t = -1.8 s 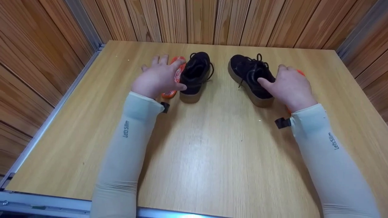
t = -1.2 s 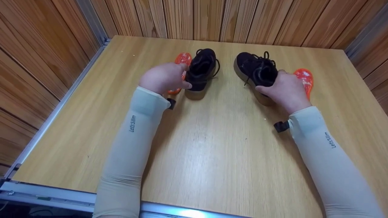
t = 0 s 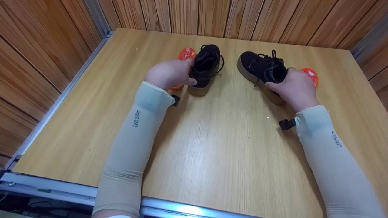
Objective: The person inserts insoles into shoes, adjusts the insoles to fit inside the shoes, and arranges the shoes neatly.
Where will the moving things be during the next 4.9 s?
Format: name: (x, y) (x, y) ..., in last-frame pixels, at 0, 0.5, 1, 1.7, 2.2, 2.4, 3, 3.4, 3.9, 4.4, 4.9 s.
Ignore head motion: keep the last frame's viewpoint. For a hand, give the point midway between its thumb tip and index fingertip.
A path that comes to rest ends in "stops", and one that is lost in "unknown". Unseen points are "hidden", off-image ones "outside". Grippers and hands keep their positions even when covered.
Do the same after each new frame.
black lace-up shoe with tan sole: (262, 74) (262, 75) (262, 75) (257, 74) (257, 76) (249, 78) (234, 91) (225, 98) (222, 101) stops
black lace-up shoe with tan sole: (204, 69) (204, 69) (204, 69) (204, 69) (204, 69) (204, 69) (204, 69) (204, 69) (204, 69) (208, 64) (211, 63)
left hand: (198, 74) (199, 75) (199, 74) (197, 73) (196, 73) (196, 73) (196, 74) (197, 74) (198, 74) (201, 76) (209, 77)
right hand: (278, 80) (281, 79) (281, 77) (278, 73) (279, 76) (274, 79) (257, 89) (247, 95) (242, 96) (242, 100) (243, 102)

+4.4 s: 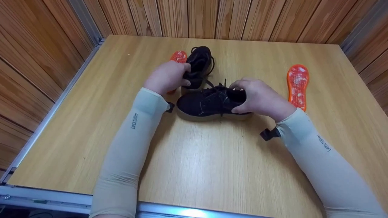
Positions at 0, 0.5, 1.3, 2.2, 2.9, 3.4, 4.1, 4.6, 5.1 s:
orange and white insole: (178, 58) (178, 58) (178, 58) (178, 58) (178, 58) (176, 70) stops
left hand: (193, 79) (201, 80) (197, 103) (196, 98) (174, 79) (181, 78) (181, 82) (176, 87) (176, 87)

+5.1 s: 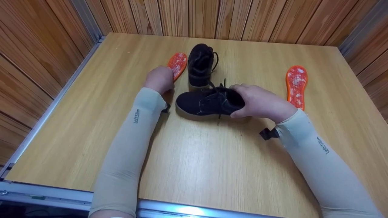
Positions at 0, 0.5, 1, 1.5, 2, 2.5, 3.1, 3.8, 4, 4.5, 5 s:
orange and white insole: (175, 69) (174, 69) (174, 62) (176, 52) (178, 49) (185, 46) (190, 45) (198, 45) (199, 47) (205, 49) (210, 50)
left hand: (176, 86) (175, 84) (176, 78) (177, 67) (181, 65) (185, 64) (190, 63) (195, 64) (196, 65) (199, 67) (204, 68)

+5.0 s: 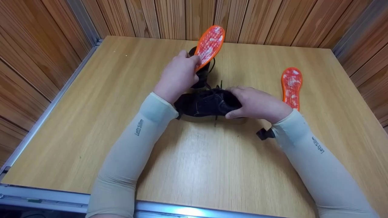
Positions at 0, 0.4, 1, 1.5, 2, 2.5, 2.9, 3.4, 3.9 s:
black lace-up shoe with tan sole: (210, 104) (210, 104) (211, 105) (211, 104) (230, 112) stops
orange and white insole: (206, 53) (210, 55) (218, 57) (224, 60) (228, 59) (233, 58) (243, 59) (249, 65) (250, 65)
left hand: (201, 70) (203, 73) (210, 76) (215, 77) (218, 74) (224, 72) (234, 74) (241, 79) (244, 81)
right hand: (229, 103) (230, 104) (230, 104) (230, 104) (227, 95) (242, 66) (245, 62) (247, 63) (248, 64)

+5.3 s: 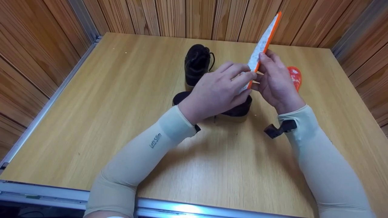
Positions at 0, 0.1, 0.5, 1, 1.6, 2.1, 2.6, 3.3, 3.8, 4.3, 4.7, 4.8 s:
black lace-up shoe with tan sole: (232, 111) (232, 111) (232, 111) (232, 111) (232, 111) (216, 109) (215, 104) stops
orange and white insole: (258, 56) (258, 56) (259, 57) (249, 68) (245, 77) (244, 81) (245, 82) (247, 83) (254, 83) (262, 85) (262, 88) (262, 88)
left hand: (254, 83) (249, 82) (234, 81) (228, 88) (229, 98) (225, 97) (223, 101) (219, 103) stops
right hand: (261, 52) (261, 52) (262, 50) (247, 60) (240, 72) (240, 75) (241, 76) (242, 78) (251, 82) (259, 85) (261, 89) (261, 89)

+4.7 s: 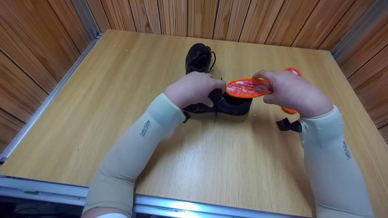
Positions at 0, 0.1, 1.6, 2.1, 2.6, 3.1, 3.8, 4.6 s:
orange and white insole: (263, 88) (263, 88) (257, 93) (256, 93) (253, 94) (249, 94) (256, 94) (260, 94)
right hand: (262, 89) (262, 89) (253, 95) (252, 95) (251, 94) (247, 95) (251, 97) (256, 97)

